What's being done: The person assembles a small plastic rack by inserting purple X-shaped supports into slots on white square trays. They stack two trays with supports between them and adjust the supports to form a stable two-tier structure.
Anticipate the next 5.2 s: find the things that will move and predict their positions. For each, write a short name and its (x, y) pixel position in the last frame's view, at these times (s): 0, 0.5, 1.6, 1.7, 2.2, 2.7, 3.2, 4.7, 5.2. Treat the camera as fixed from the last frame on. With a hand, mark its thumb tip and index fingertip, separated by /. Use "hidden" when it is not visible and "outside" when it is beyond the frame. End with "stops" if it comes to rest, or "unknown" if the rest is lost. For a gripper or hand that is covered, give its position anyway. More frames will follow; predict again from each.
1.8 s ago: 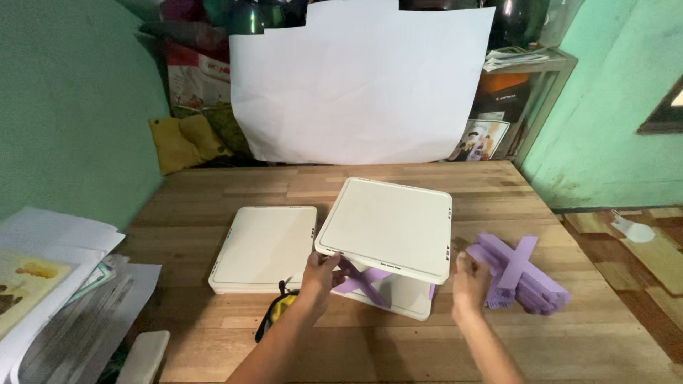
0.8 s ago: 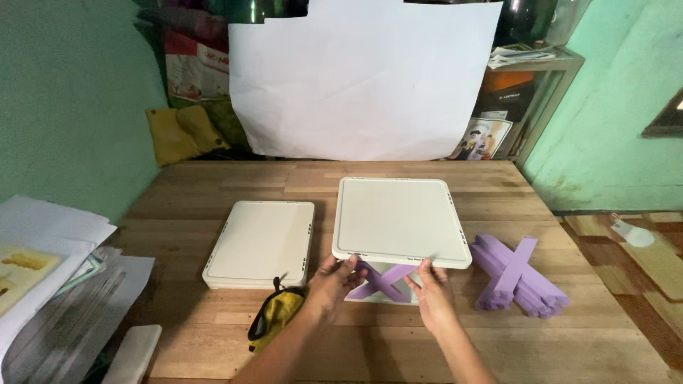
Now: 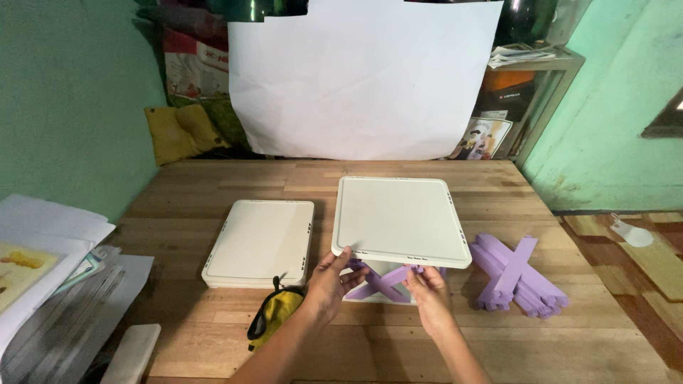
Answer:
left hand: (347, 248)/(355, 253) (349, 253)/(358, 251) (349, 260)/(367, 271) (351, 259)/(368, 273) (352, 258)/(367, 270) (367, 258)/(373, 265) (368, 258)/(373, 264) (336, 262)/(353, 260) (381, 291)/(386, 296)
right hand: (416, 270)/(412, 261) (416, 269)/(414, 258) (424, 256)/(403, 259) (424, 256)/(402, 262) (425, 255)/(405, 259) (422, 256)/(404, 258) (410, 257)/(401, 263) (450, 280)/(447, 277) (495, 281)/(511, 288)

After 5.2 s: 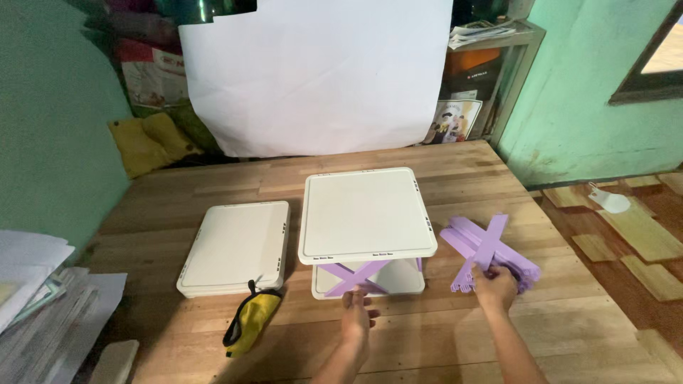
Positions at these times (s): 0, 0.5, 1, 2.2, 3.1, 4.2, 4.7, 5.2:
purple X-shaped support: (490, 243) (504, 230) (349, 214) (350, 219) (354, 225) stops
left hand: (357, 289)/(363, 293) (381, 293)/(381, 294) (364, 256)/(363, 254) (329, 248)/(334, 241) (325, 252)/(327, 243) (296, 243)/(287, 242) (309, 247)/(323, 256) (317, 247)/(334, 252)
right hand: (472, 265)/(488, 271) (497, 259)/(497, 257) (362, 266)/(356, 261) (384, 246)/(383, 235) (382, 252)/(384, 242) (467, 234)/(423, 219) (456, 250)/(432, 250) (394, 241)/(378, 250)

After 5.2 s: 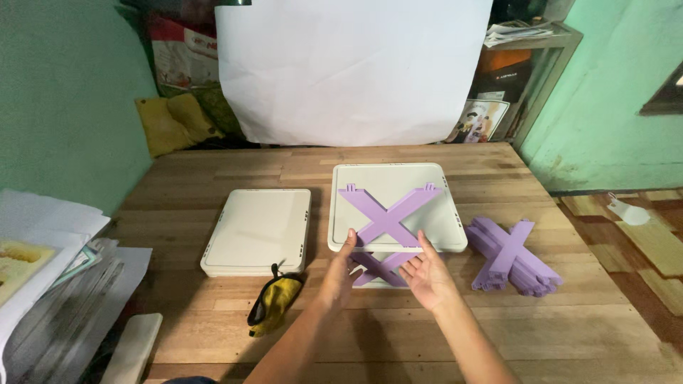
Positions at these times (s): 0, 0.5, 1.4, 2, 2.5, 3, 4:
left hand: (348, 233)/(360, 241) (351, 234)/(363, 243) (352, 235)/(367, 242) (341, 231)/(358, 240) (349, 229)/(368, 240) (353, 230)/(362, 235) (397, 240)/(360, 211)
right hand: (424, 234)/(403, 242) (422, 237)/(410, 237) (422, 237)/(410, 238) (420, 241)/(410, 258) (380, 231)/(388, 218) (373, 236)/(378, 223) (452, 235)/(460, 244)

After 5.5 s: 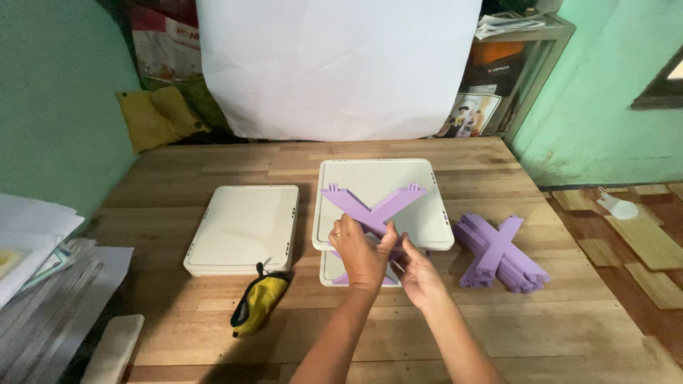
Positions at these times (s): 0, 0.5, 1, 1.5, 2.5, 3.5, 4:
purple X-shaped support: (372, 219) (367, 218) (363, 216) (350, 198) (372, 142) (366, 126) (367, 123)
left hand: (395, 225)/(364, 217) (353, 254)/(336, 221) (366, 271)/(350, 247) (360, 263)/(337, 232) (355, 250)/(340, 210) (356, 241)/(359, 239) (361, 236)/(362, 240)
right hand: (407, 237)/(395, 240) (452, 234)/(443, 232) (448, 235)/(439, 233) (437, 235)/(432, 234) (484, 207)/(453, 197) (387, 249)/(386, 227) (407, 199)/(429, 153)

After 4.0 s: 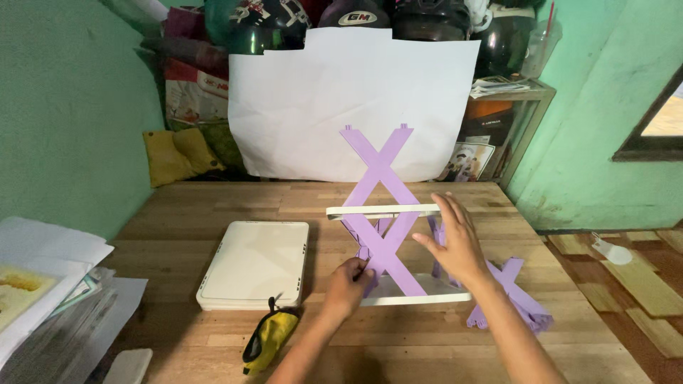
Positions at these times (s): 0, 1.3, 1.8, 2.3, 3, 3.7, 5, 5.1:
two-tier white and purple rack: (397, 250) (390, 253) (388, 255) (392, 259) (392, 267) (392, 266) (404, 267) (403, 267)
purple X-shaped support: (379, 167) (373, 170) (376, 168) (372, 171) (373, 178) (373, 178) (391, 180) (389, 180)
left hand: (371, 271)/(371, 275) (405, 236)/(389, 210) (408, 235)/(391, 212) (399, 242)/(384, 208) (352, 257)/(334, 212) (356, 255)/(338, 211) (360, 241)/(348, 220) (361, 242)/(342, 220)
right hand: (416, 236)/(436, 196) (403, 229)/(411, 201) (406, 228)/(416, 210) (406, 230)/(415, 209) (391, 254)/(406, 195) (352, 256)/(367, 217) (363, 246)/(376, 219) (364, 248)/(375, 217)

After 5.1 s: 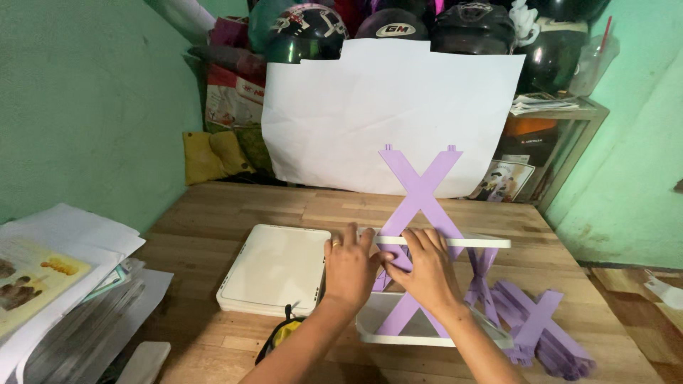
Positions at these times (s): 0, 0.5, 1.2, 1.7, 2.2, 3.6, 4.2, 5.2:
two-tier white and purple rack: (430, 286) (414, 283) (417, 283) (414, 280) (409, 231) (436, 213) (417, 210) (407, 245)
purple X-shaped support: (419, 192) (416, 192) (420, 191) (414, 190) (410, 135) (373, 113) (345, 117) (400, 133)
left hand: (386, 256)/(368, 231) (372, 245)/(366, 226) (404, 272)/(372, 209) (406, 282)/(360, 238) (393, 236)/(363, 209) (419, 235)/(423, 224) (419, 231)/(409, 228) (333, 205)/(342, 229)
right hand: (389, 262)/(403, 230) (427, 261)/(452, 210) (435, 269)/(442, 233) (427, 262)/(432, 243) (526, 209)/(537, 198) (428, 232)/(433, 226) (443, 226)/(426, 220) (453, 240)/(493, 194)

